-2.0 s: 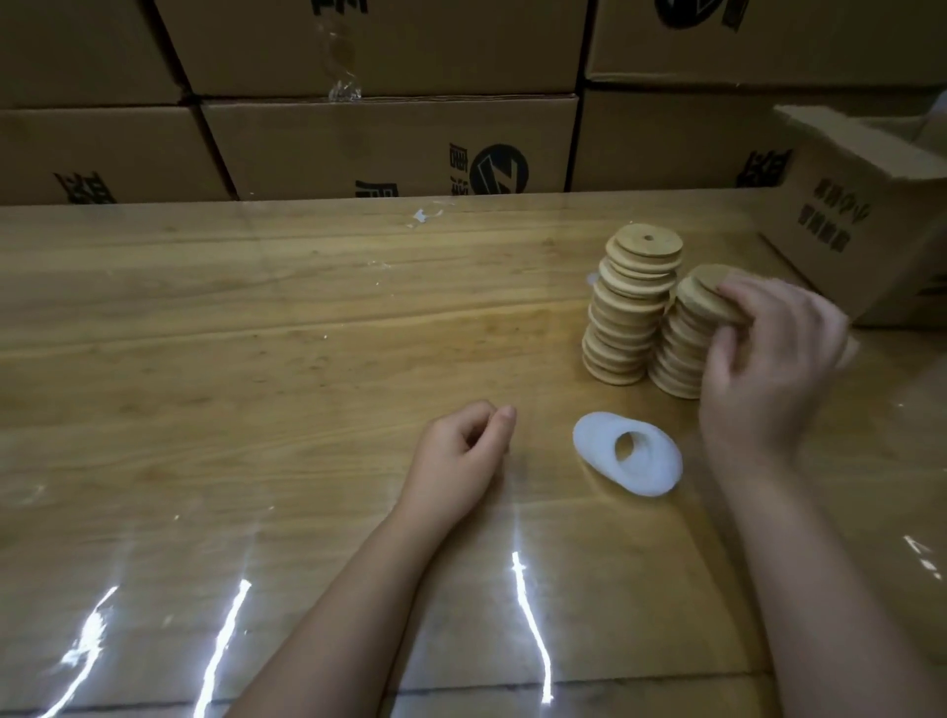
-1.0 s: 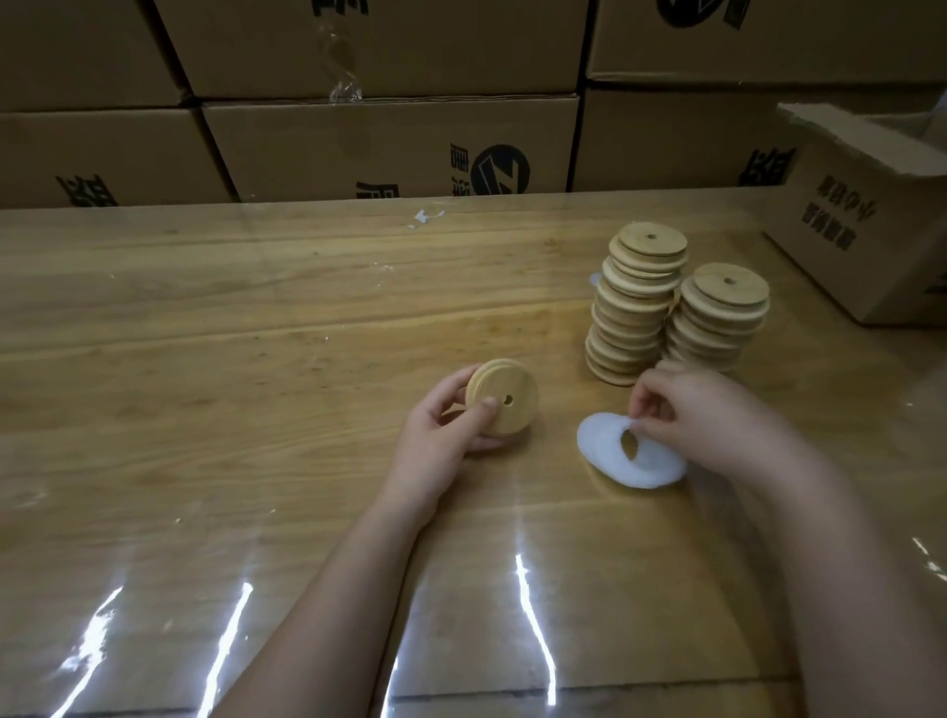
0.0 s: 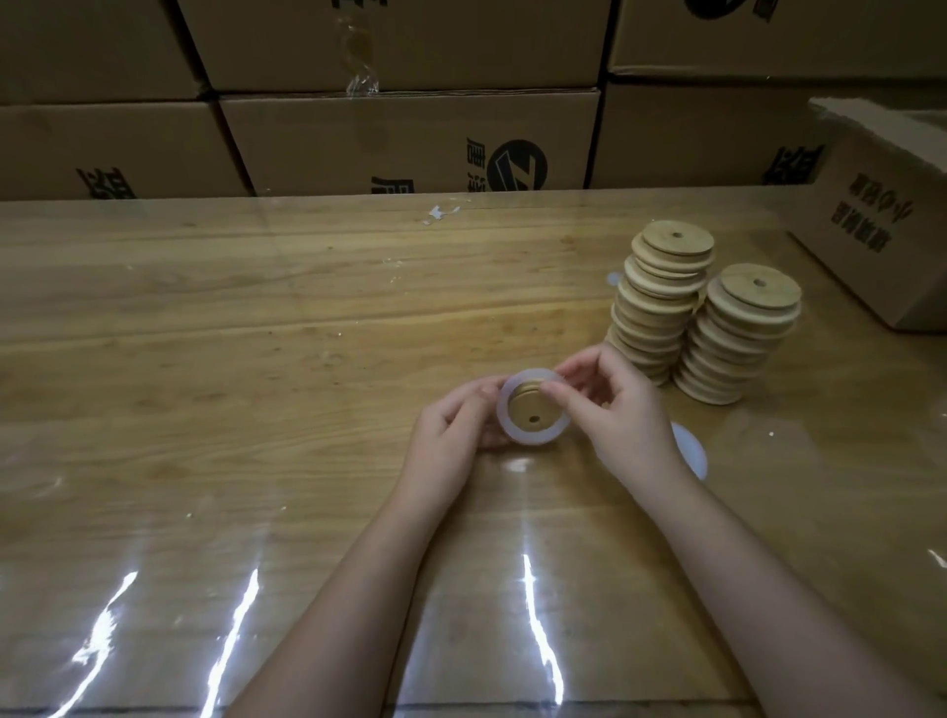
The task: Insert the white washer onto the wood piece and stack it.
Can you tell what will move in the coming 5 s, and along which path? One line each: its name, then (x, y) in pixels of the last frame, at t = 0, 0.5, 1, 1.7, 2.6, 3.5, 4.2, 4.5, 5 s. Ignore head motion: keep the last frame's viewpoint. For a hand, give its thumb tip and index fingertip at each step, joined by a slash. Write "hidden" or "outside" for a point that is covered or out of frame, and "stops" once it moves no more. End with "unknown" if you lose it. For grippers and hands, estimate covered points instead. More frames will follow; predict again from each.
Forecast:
round wooden lid with hole: (530, 410) (532, 410) (533, 410) (533, 409) (531, 410) (514, 410) (492, 374) (513, 387) (513, 389)
white silicone washer: (533, 407) (531, 411) (536, 416) (536, 417) (532, 416) (519, 418) (494, 378) (516, 393) (518, 395)
left hand: (505, 388)/(531, 382) (508, 399)/(508, 404) (500, 403)/(499, 413) (497, 406)/(498, 416) (497, 413)/(494, 421) (516, 412)/(510, 386) (479, 383)/(470, 359) (515, 404)/(508, 371) (511, 404)/(516, 370)
right hand: (539, 386)/(555, 377) (548, 387)/(550, 391) (561, 390)/(557, 392) (568, 396)/(567, 404) (568, 414)/(569, 420) (555, 411)/(552, 406) (561, 394)/(561, 377) (551, 396)/(552, 392) (561, 390)/(563, 392)

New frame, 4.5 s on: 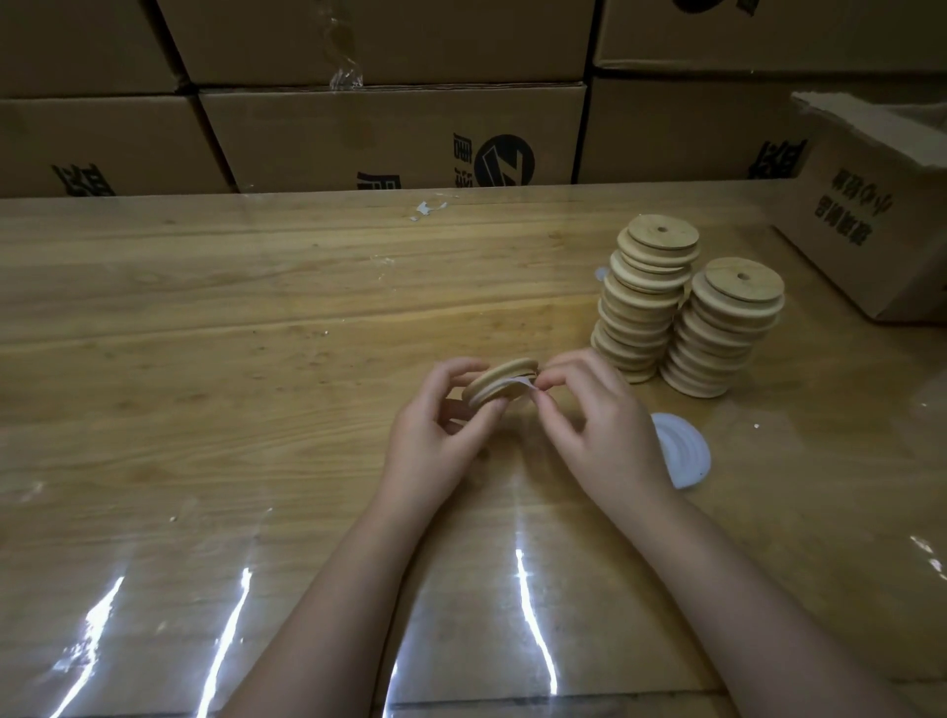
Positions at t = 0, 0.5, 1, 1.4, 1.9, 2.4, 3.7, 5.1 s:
white silicone washer: (503, 389) (505, 391) (506, 410) (501, 408) (500, 409) (499, 405) stops
left hand: (502, 401)/(495, 367) (498, 400)/(503, 366) (492, 407)/(494, 377) (493, 409)/(497, 379) (496, 406)/(504, 375) (482, 395)/(490, 372) (500, 411)/(501, 378) (456, 395)/(475, 390)

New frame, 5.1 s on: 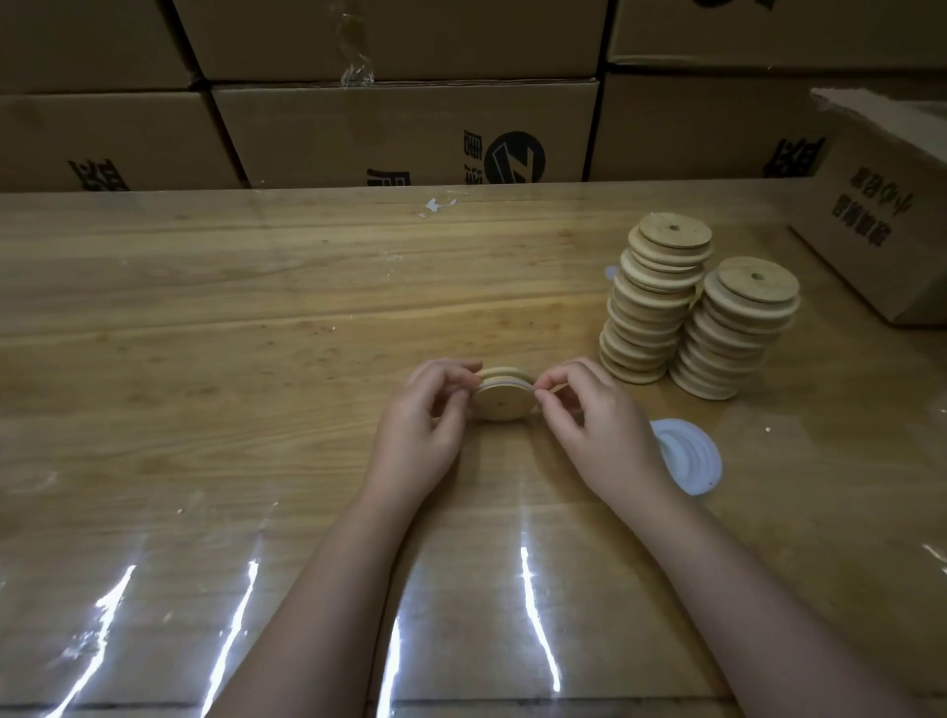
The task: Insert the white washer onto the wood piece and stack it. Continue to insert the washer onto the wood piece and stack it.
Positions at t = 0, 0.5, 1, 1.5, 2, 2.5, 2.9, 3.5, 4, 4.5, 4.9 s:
round wooden lid with hole: (503, 394) (496, 382) (491, 377) (485, 375) (441, 359) (437, 368) (421, 361) (424, 358) (414, 360) stops
white silicone washer: (503, 397) (496, 385) (489, 377) (485, 377) (441, 362) (439, 371) (423, 364) (426, 361) (414, 363) stops
round wooden lid with hole: (756, 283) (756, 283) (756, 283) (756, 283) (756, 283) (756, 283) (756, 283) (756, 283) (756, 286) (574, 375) (541, 387)
left hand: (462, 393)/(481, 388) (474, 392)/(470, 375) (474, 389)/(470, 365) (466, 382)/(463, 351) (424, 354)/(419, 339) (453, 382)/(429, 335) (438, 378)/(407, 329) (441, 378)/(437, 372) (487, 411)/(496, 404) (509, 370)/(528, 376) (534, 395)/(529, 371)
right hand: (539, 391)/(536, 390) (541, 395)/(525, 366) (572, 403)/(549, 388) (562, 419)/(541, 416) (556, 430)/(536, 424) (550, 420)/(532, 421) (545, 420)/(529, 425) (577, 388)/(558, 385) (747, 330)/(770, 284) (586, 386)/(568, 368) (636, 371)/(615, 361)

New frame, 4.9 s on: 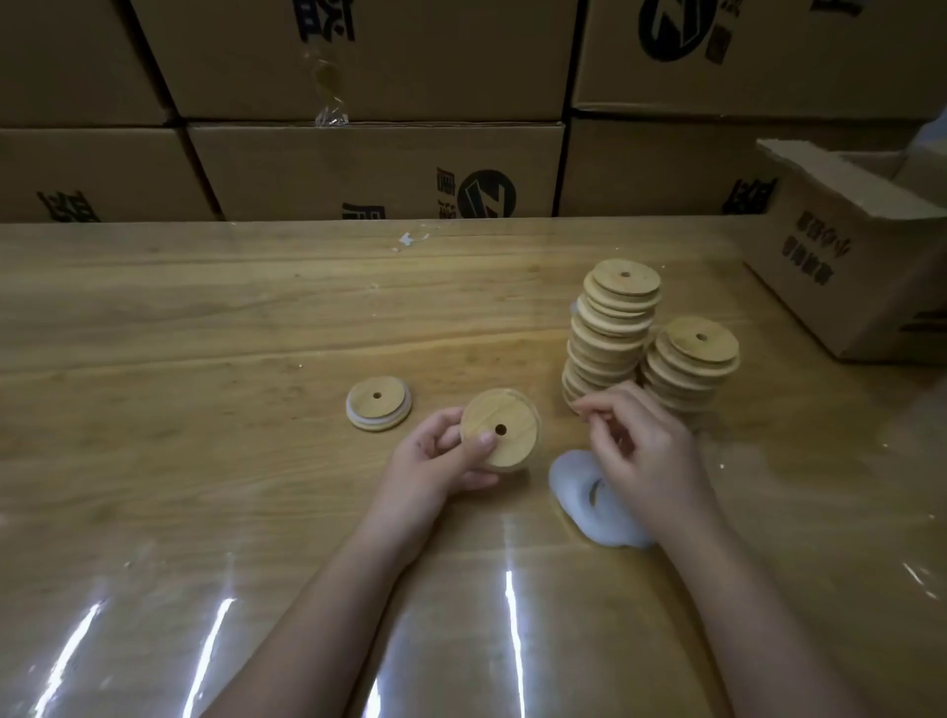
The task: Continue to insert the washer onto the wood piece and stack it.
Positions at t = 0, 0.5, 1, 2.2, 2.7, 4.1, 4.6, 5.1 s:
white silicone washer: hidden (668, 510) (593, 488) (551, 495) (492, 446) (494, 428) stops
pile of white washers: (610, 500) (610, 500) (580, 502) (558, 518) stops
left hand: (491, 439)/(490, 413) (483, 437)/(480, 414) (484, 437)/(482, 415) (482, 427)/(470, 391) (479, 429)/(477, 424) (469, 413)/(471, 411) (467, 412)/(472, 409) (461, 411)/(469, 411)
right hand: (593, 413)/(572, 403) (657, 489)/(643, 465) (593, 460)/(594, 462) (553, 472)/(556, 477) (502, 418)/(499, 418) (514, 405)/(508, 404) stops

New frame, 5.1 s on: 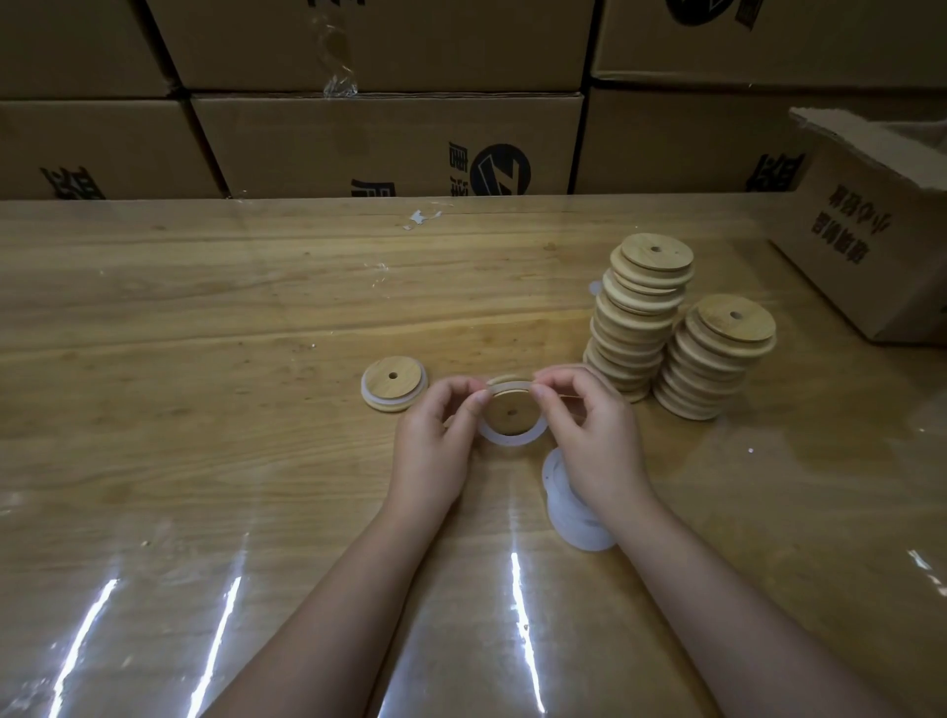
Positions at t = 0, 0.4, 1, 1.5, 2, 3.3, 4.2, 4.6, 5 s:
round wooden lid with hole: (511, 406) (511, 403) (509, 400) (508, 399) (504, 397) (487, 402) (505, 397) stops
white silicone washer: (512, 415) (512, 414) (510, 409) (509, 405) (505, 403) (492, 410) (507, 404) stops
left hand: (481, 392)/(489, 392) (481, 391)/(489, 392) (475, 388)/(485, 389) (475, 388)/(482, 392) (469, 387)/(477, 390) (497, 396)/(494, 372) (498, 406)/(504, 372) (490, 406)/(493, 374) (489, 403)/(490, 369)

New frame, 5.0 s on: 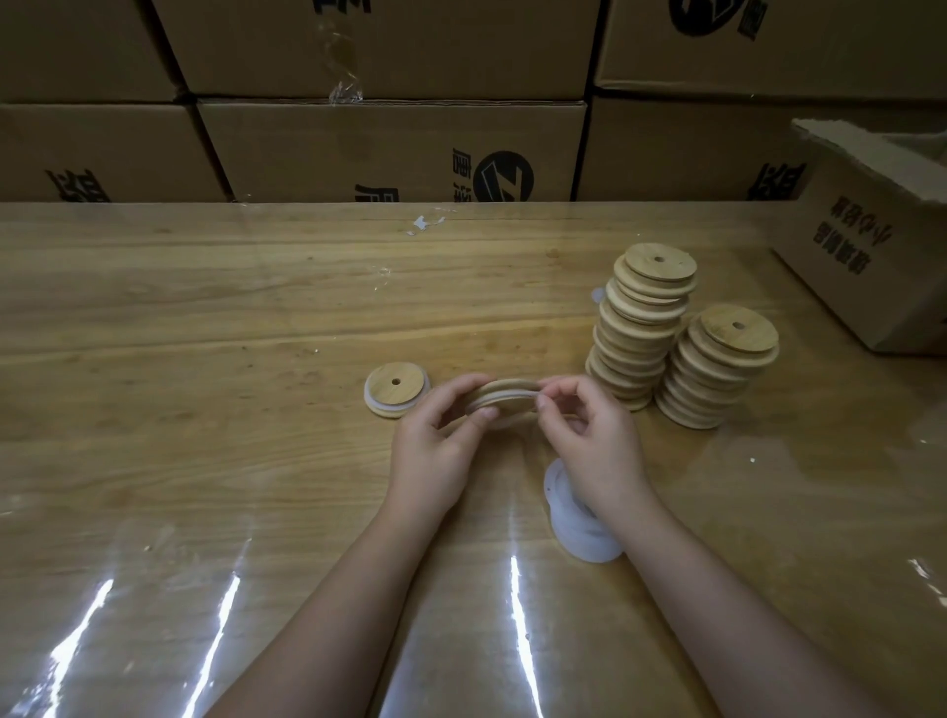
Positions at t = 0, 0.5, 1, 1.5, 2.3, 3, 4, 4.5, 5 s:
left hand: (492, 410)/(493, 377) (483, 412)/(486, 383) (501, 404)/(495, 382) (503, 409)/(498, 385) (499, 406)/(501, 379) (495, 401)/(500, 377) (483, 393)/(490, 379) (474, 389)/(480, 373) (471, 387)/(476, 375)

